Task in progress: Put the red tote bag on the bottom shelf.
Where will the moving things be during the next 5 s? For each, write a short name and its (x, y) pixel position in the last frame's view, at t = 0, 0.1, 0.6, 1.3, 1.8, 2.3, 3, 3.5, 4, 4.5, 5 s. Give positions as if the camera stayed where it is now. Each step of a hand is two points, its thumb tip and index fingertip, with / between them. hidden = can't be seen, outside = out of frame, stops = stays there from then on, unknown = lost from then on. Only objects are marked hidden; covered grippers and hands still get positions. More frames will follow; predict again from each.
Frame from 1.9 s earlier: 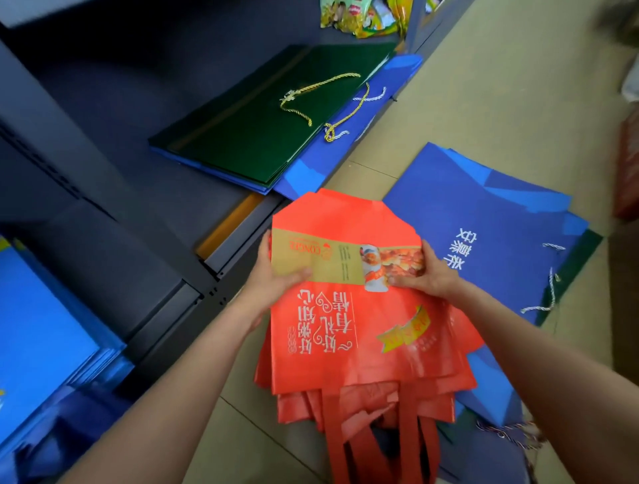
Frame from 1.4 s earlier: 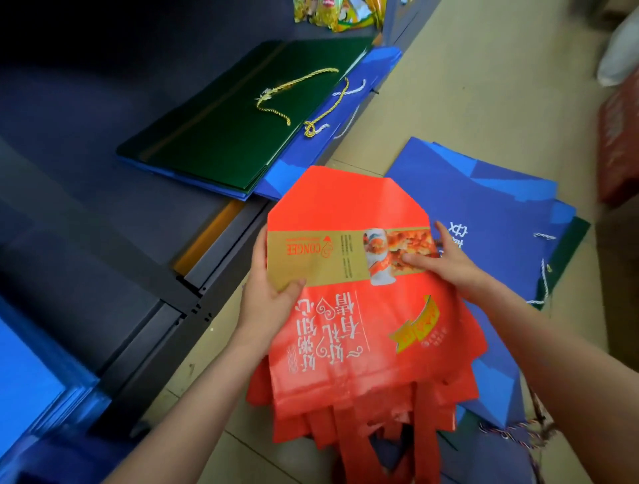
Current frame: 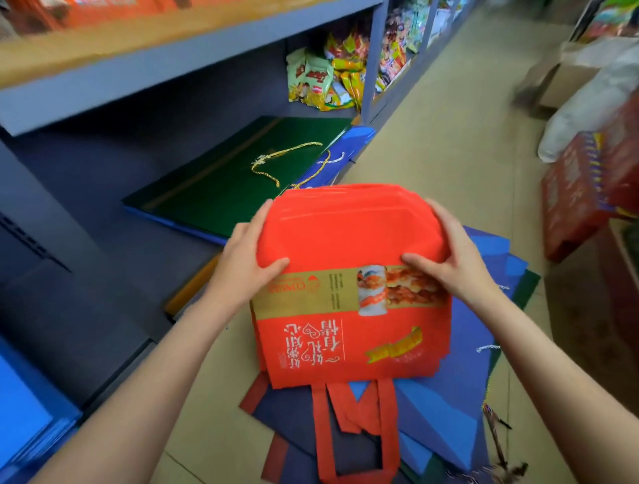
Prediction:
stack of red tote bags: (351, 294) (358, 301) (356, 303) (177, 314) (156, 325) (138, 313) (120, 298) (163, 260) (138, 282) (94, 301) (94, 301)
blue paper gift bags: (469, 339) (469, 339) (469, 339) (469, 339) (469, 339) (469, 339) (469, 339) (469, 339) (469, 339) (469, 339) (423, 294)
left hand: (289, 257)/(269, 195) (311, 258)/(284, 195) (296, 276)/(276, 218) outside outside outside outside outside outside (225, 368)/(246, 330) (326, 336)/(316, 290)
right hand: (400, 255)/(422, 198) (409, 268)/(441, 206) (410, 278)/(445, 219) outside outside outside (72, 325)/(27, 311) (16, 389)/(7, 326) (54, 414)/(17, 372) (327, 349)/(309, 314) (434, 347)/(465, 317)

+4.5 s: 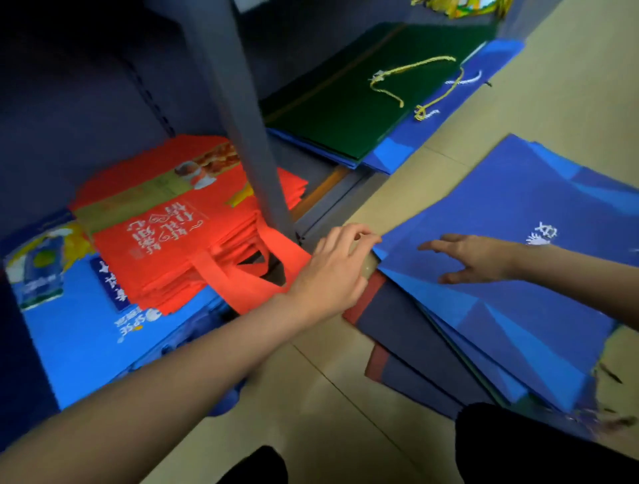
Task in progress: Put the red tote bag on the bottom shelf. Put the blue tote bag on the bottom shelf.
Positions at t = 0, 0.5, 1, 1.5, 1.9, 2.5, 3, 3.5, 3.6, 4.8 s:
blue paper gift bags: (519, 250) (546, 247) (528, 240) (507, 220) (593, 192) (498, 133) (525, 141) (533, 115) (537, 106) (443, 103)
green gift bag with gold stripe: (369, 88) (369, 88) (369, 88) (369, 88) (369, 88) (369, 88) (358, 83) (364, 49) (370, 57) (363, 74)
left hand: (355, 272)/(370, 244) (425, 269)/(419, 224) (423, 276)/(407, 227) (419, 259)/(403, 220) (481, 235)/(460, 201) (359, 147)/(365, 138) (370, 135)/(379, 120) (364, 79)/(382, 49) (375, 96)/(395, 65) (361, 119)/(376, 90)
right hand: (435, 279)/(417, 243) (544, 301)/(589, 278) (559, 281)/(599, 272) (562, 258)/(605, 249) outside (581, 158)/(598, 132) (624, 168)/outside (623, 141)/outside (623, 132)/outside (452, 123)/(491, 98)

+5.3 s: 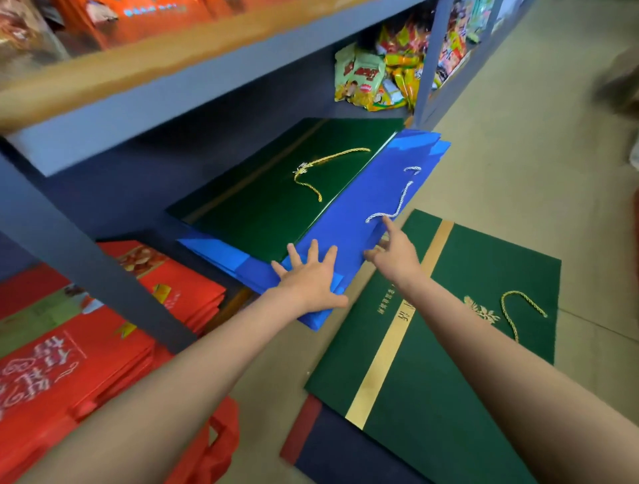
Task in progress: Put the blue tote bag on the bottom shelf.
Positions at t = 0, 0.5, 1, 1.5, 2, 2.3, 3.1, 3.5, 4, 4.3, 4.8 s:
blue paper gift bags: (364, 205) (362, 189) (362, 204) stops
green gift bag with gold stripe: (439, 344) (439, 344) (439, 344) (449, 346) (465, 327) (489, 323) (541, 242) (557, 231) (439, 197) (316, 208) (300, 187)
left hand: (342, 298)/(332, 244) (334, 239)/(334, 213) (364, 308)/(384, 277) (382, 382)/(352, 335) (384, 358)/(352, 333) (409, 324)/(376, 299) (421, 231)/(414, 229) (438, 205)/(428, 209) (341, 173)/(324, 174) (299, 257)/(274, 232) (329, 267)/(297, 222)
right hand: (358, 249)/(371, 217) (342, 224)/(360, 199) (460, 326)/(476, 310) (492, 407)/(544, 377) (531, 357)/(565, 328) (584, 348)/(605, 317) outside outside (520, 221)/(567, 194) (372, 255)/(377, 223) (348, 231)/(345, 206)

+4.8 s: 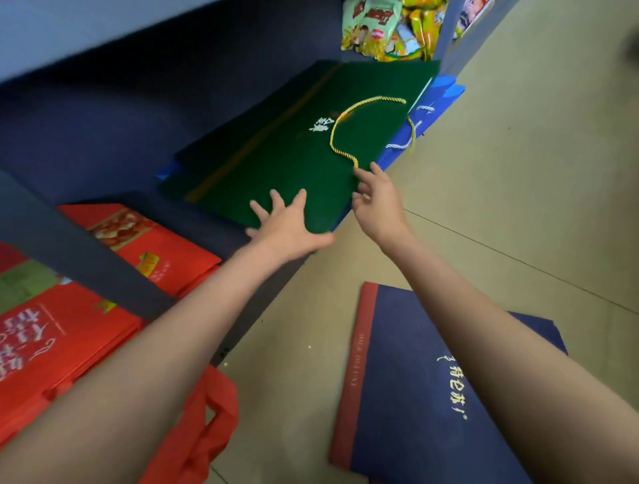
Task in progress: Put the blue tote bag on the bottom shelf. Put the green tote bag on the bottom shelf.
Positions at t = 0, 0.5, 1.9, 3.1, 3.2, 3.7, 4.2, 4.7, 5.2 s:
green gift bag with gold stripe: (305, 145) (317, 107) stops
navy gift bags with red trim: (444, 394) (447, 400) (316, 299) outside outside outside outside stops
left hand: (335, 237)/(300, 186) (388, 346)/(363, 302) (198, 468)/(180, 446) outside outside unknown
right hand: (357, 197)/(354, 169) (515, 384)/(563, 351) (316, 180)/(338, 112) outside outside outside outside (199, 412)/(187, 362) (335, 211)/(345, 170)

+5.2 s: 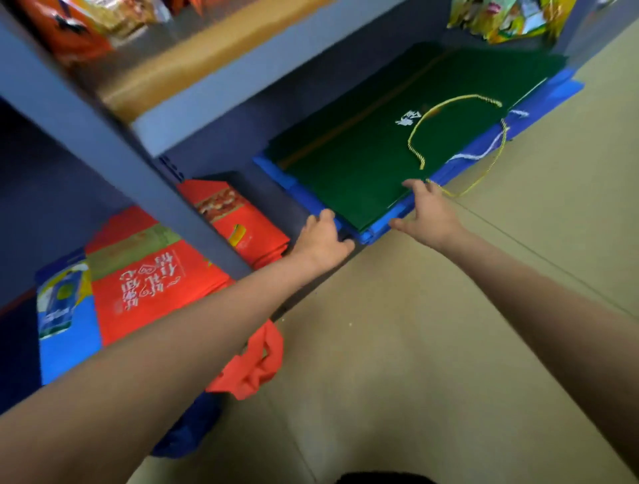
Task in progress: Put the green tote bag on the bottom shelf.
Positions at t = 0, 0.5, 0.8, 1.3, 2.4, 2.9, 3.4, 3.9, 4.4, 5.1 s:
stack of red tote bags: (170, 259) (170, 259) (170, 259) (170, 259) (170, 259) (170, 259) (169, 255) (203, 222) (229, 204) (268, 188)
blue paper gift bags: (474, 155) (485, 155) (503, 142) (515, 129) (512, 125) stops
green gift bag with gold stripe: (404, 135) (390, 138) (413, 119) (432, 101) (441, 96) stops
blue paper gift bags: (300, 195) (298, 188) (405, 203) (412, 181) (459, 174) stops
left hand: (349, 239)/(331, 217) (337, 194)/(315, 204) (370, 165)/(332, 174) (406, 115)/(378, 138) (265, 282)/(272, 261) (177, 313)/(161, 307) (120, 307)/(112, 302) (160, 278)/(156, 272) (144, 262)/(156, 256) (276, 273)/(281, 252)
right hand: (388, 218)/(406, 180) (385, 207)/(422, 173) (417, 173)/(443, 151) (411, 174)/(463, 128) (251, 219)/(265, 215) (236, 237)/(252, 218) (243, 235)/(247, 213) (277, 178)/(272, 154) (285, 193)/(287, 158) (324, 168)/(332, 143)

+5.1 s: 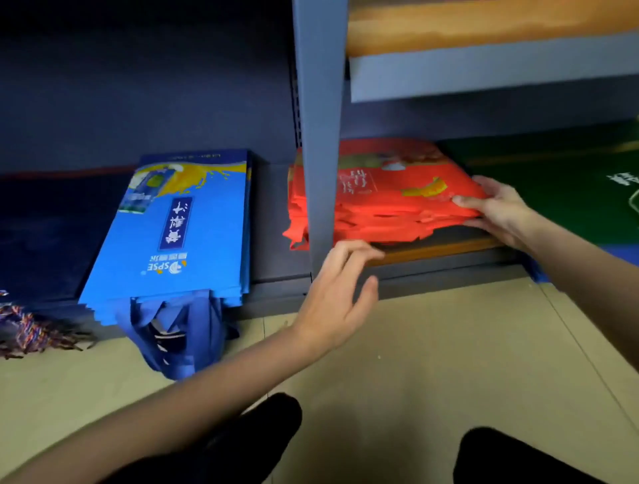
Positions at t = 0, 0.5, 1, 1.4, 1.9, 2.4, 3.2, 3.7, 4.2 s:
stack of red tote bags: (379, 188) (396, 192) (395, 191) (402, 190) stops
blue paper gift bags: (614, 254) (614, 254) (614, 254) (614, 254) (614, 254) outside outside outside outside
green gift bag with gold stripe: (579, 185) (579, 185) (579, 185) (579, 185) (579, 185) (608, 194) (624, 189) (611, 174) (611, 174)
left hand: (372, 274)/(382, 256) (419, 269)/(416, 214) (422, 238)/(428, 202) (422, 241)/(426, 206) (516, 265)/(560, 216) (504, 247)/(544, 219) (511, 256)/(547, 220) (514, 236)/(515, 199) (501, 234)/(498, 198)
right hand: (451, 198)/(468, 178) (464, 219)/(475, 203) (474, 202)/(480, 190) (513, 221)/(496, 212) (618, 289)/(610, 222) (611, 279)/(582, 219) (607, 255)/(591, 210) (585, 253)/(577, 217) (614, 249)/(584, 227)

